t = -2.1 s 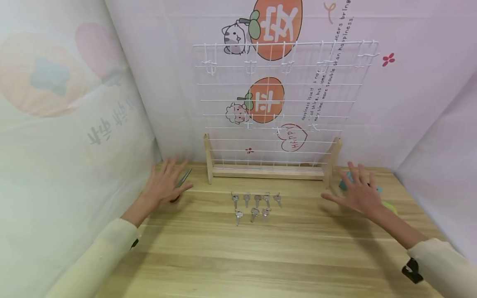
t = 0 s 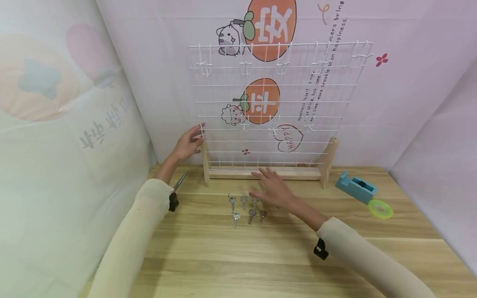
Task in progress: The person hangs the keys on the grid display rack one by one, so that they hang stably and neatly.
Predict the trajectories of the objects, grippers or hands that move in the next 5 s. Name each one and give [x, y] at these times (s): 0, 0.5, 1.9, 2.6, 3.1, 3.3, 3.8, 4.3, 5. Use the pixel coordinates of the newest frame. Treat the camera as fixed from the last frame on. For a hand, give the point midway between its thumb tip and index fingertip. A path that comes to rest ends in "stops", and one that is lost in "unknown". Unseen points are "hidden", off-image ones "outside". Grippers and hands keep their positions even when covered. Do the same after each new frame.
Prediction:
silver key with ring: [233, 202] [233, 202] [223, 184] [211, 129] [199, 85] [197, 80] [203, 80] stops
right hand: [256, 183] [241, 190] [227, 176] [214, 117] [204, 69] [202, 63] [212, 71] [225, 97] [242, 149]

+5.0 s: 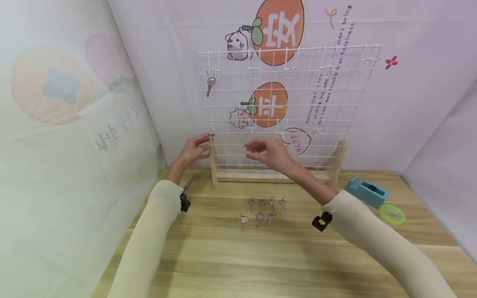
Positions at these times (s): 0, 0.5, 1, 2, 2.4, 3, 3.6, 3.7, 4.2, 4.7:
silver key with ring: [251, 204] [251, 204] [251, 204] [254, 206] [255, 199] [252, 167] [252, 122] [252, 116] [253, 81] [254, 82]
right hand: [250, 152] [256, 179] [257, 195] [257, 198] [258, 191] [259, 162] [261, 114] [262, 105] [260, 69] [261, 71]

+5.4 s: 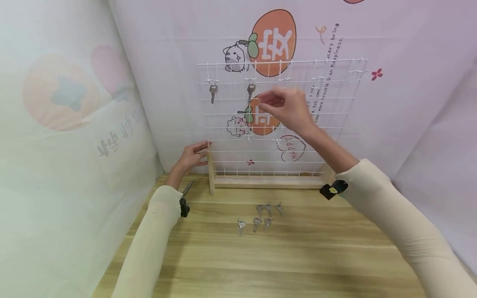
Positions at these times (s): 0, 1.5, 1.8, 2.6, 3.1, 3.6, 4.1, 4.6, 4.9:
silver key with ring: [259, 209] [259, 209] [259, 209] [261, 211] [262, 207] [266, 185] [269, 160] [279, 119] [286, 94]
right hand: [264, 103] [271, 190] [270, 198] [266, 205] [268, 198] [273, 180] [276, 152] [285, 111] [294, 85]

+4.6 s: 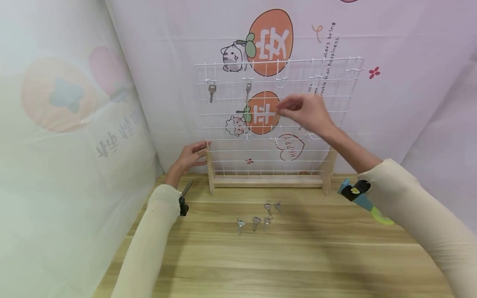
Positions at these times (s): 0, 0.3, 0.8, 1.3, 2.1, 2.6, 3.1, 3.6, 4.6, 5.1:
silver key with ring: [277, 118] [283, 93] [285, 90] stops
silver key with ring: [268, 208] [268, 208] [268, 208] [268, 208] [268, 208] [268, 208] [268, 208] [268, 208] [268, 205] [274, 181]
right hand: [282, 110] [290, 84] [293, 78] [297, 88] [290, 138] [283, 168] [277, 192] [272, 199] [273, 196] [281, 175]

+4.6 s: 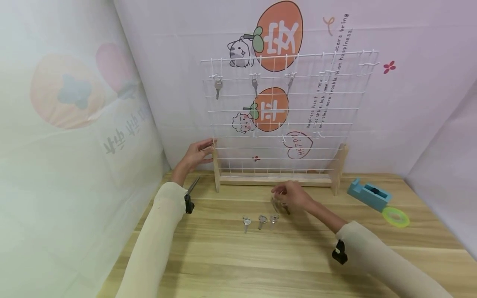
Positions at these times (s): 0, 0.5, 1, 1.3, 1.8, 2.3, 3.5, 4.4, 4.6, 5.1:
silver key with ring: [274, 204] [281, 179] [299, 156] [309, 140] [323, 111] [337, 82] [326, 84] stops
right hand: [279, 194] [288, 174] [305, 148] [317, 131] [332, 100] [348, 71] [345, 82] [319, 141] [313, 153] [302, 175]

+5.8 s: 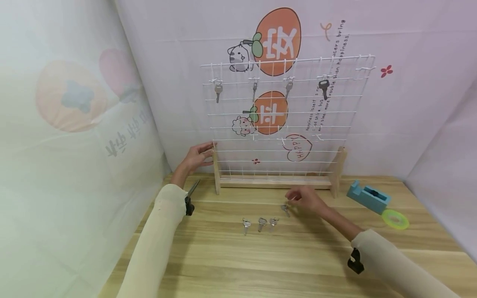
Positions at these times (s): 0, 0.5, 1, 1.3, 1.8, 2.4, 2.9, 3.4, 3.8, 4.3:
silver key with ring: [285, 209] [286, 210] [294, 210] [302, 207] [316, 192] [330, 167] [340, 141] [356, 111] [372, 85] [370, 82]
right hand: [293, 200] [290, 204] [298, 203] [307, 201] [321, 185] [337, 157] [350, 134] [368, 101] [387, 71] [382, 67]

